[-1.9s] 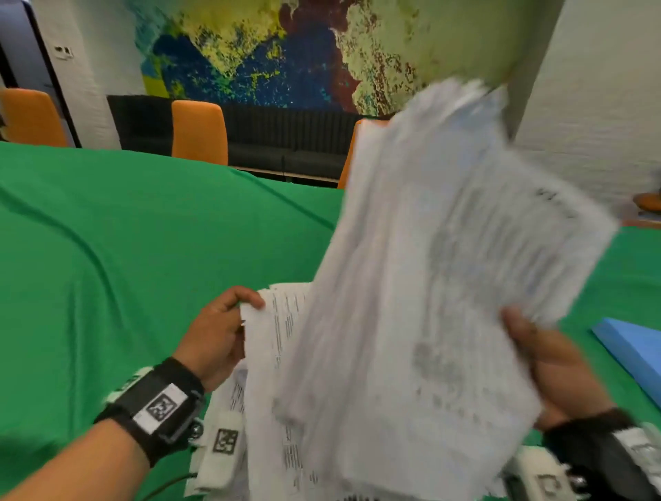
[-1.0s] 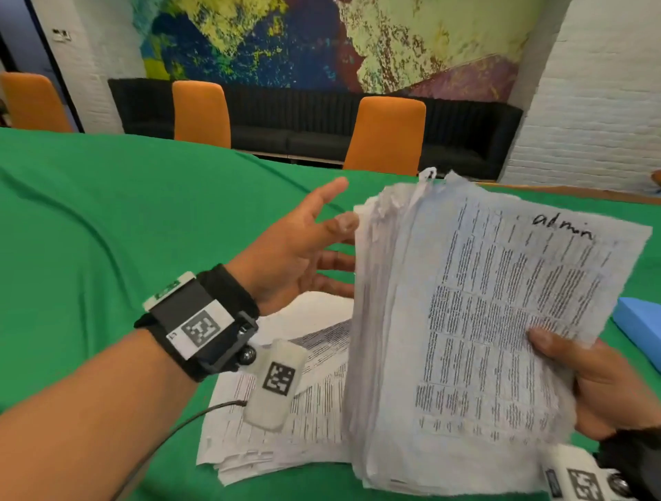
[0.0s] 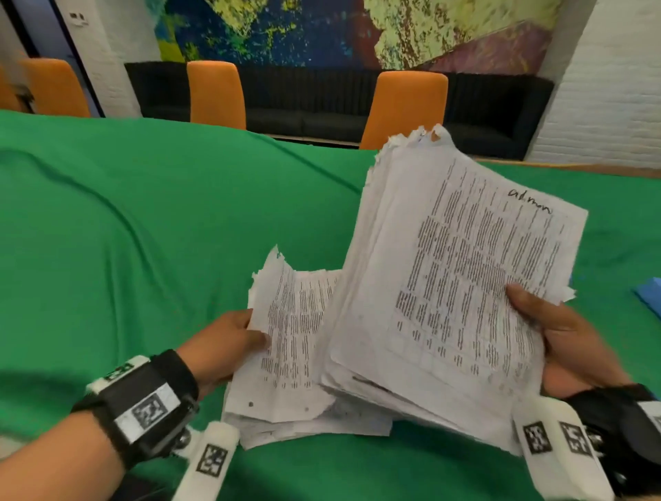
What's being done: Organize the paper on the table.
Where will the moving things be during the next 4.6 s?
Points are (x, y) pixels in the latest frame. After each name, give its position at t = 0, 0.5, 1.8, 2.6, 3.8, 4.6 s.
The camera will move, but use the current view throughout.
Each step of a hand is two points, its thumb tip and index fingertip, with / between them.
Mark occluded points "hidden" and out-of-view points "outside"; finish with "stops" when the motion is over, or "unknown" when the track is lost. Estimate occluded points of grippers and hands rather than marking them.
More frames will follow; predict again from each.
thick paper stack marked "admin": (449, 289) (369, 208) (414, 205) (465, 276) (403, 307) (474, 167)
small pile of printed sheets: (305, 413) (305, 413) (305, 413) (305, 356) hidden hidden
left hand: (268, 343)/(282, 339) (259, 347)/(270, 349) (344, 218)/(358, 188) (298, 282)/(282, 292) (340, 296)/(347, 243) (379, 205)/(368, 171)
right hand: (512, 293)/(483, 263) (424, 237)/(403, 220) (464, 228)/(451, 208) (506, 268)/(500, 247) (457, 289)/(452, 265) (509, 199)/(517, 172)

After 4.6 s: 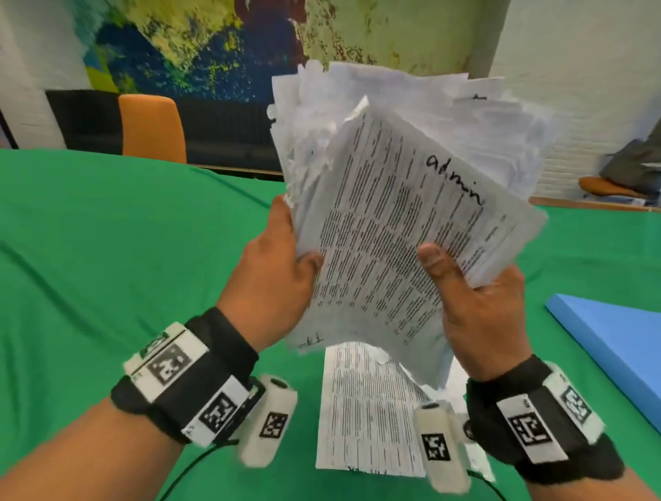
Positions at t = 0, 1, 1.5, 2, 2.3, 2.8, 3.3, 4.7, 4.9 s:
thick paper stack marked "admin": (398, 217) (376, 330) (373, 334) hidden hidden hidden hidden hidden (367, 380)
left hand: (316, 251)/(303, 220) (331, 357)/(300, 303) (341, 372)/(309, 318) unknown
right hand: (429, 247)/(434, 222) (402, 376)/(401, 335) (409, 369)/(402, 342) unknown

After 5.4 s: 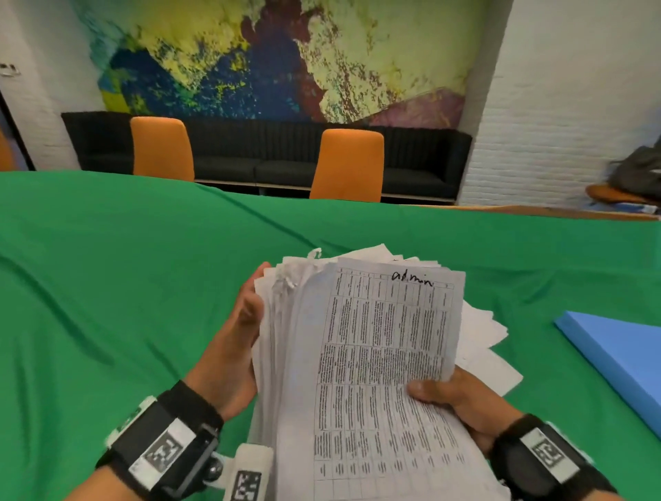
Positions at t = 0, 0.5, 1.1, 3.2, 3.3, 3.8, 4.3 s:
thick paper stack marked "admin": (367, 382) (371, 340) (371, 327) hidden hidden (556, 421) (563, 418)
white sheet with red handwriting: hidden hidden hidden hidden hidden (392, 303) (395, 282)
left hand: (272, 289)/(292, 268) (305, 289)/(259, 207) (316, 306)/(288, 272) unknown
right hand: (405, 406)/(390, 375) (416, 352)/(414, 331) (419, 337)/(410, 318) unknown

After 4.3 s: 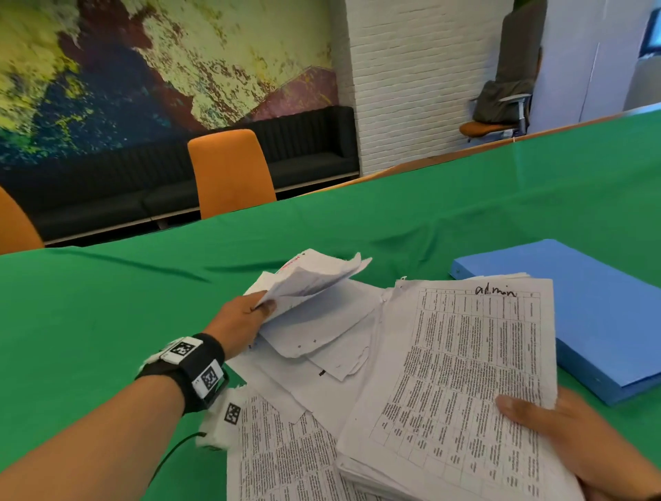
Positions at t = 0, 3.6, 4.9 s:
thick paper stack marked "admin": (463, 393) hidden (321, 451)

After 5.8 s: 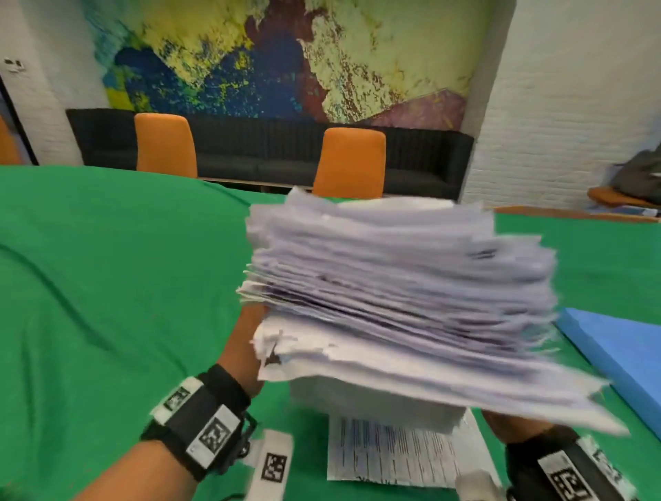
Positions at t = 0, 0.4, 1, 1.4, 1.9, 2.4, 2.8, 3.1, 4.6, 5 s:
thick paper stack marked "admin": (405, 349) (397, 328) (394, 311) (391, 330) (390, 314) (386, 331) (389, 296) (377, 322) (377, 321) (393, 324)

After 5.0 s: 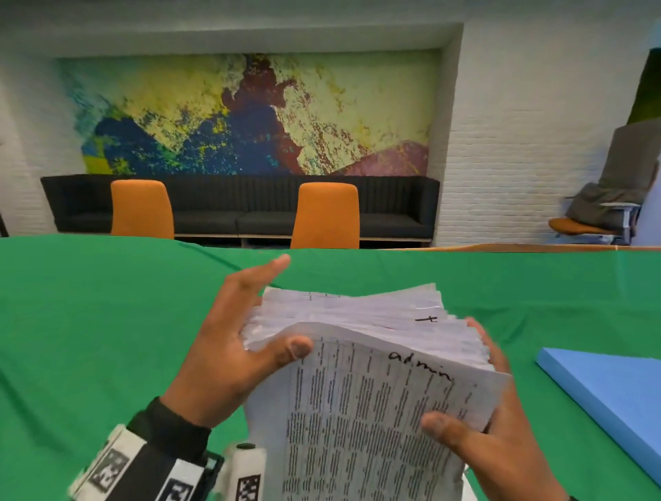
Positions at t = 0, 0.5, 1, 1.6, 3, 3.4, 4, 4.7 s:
thick paper stack marked "admin": (367, 408) (369, 394) (372, 406) (369, 421) (483, 461) outside hidden hidden
left hand: (300, 345)/(289, 266) (297, 360)/(287, 299) (308, 372)/(296, 296) (301, 361)/(291, 309) (410, 432)/(391, 406) (358, 406)/(352, 410) unknown
right hand: (402, 437)/(452, 326) (418, 401)/(432, 291) (418, 370)/(431, 321) (426, 359)/(444, 342) (535, 479)/(514, 432) outside unknown

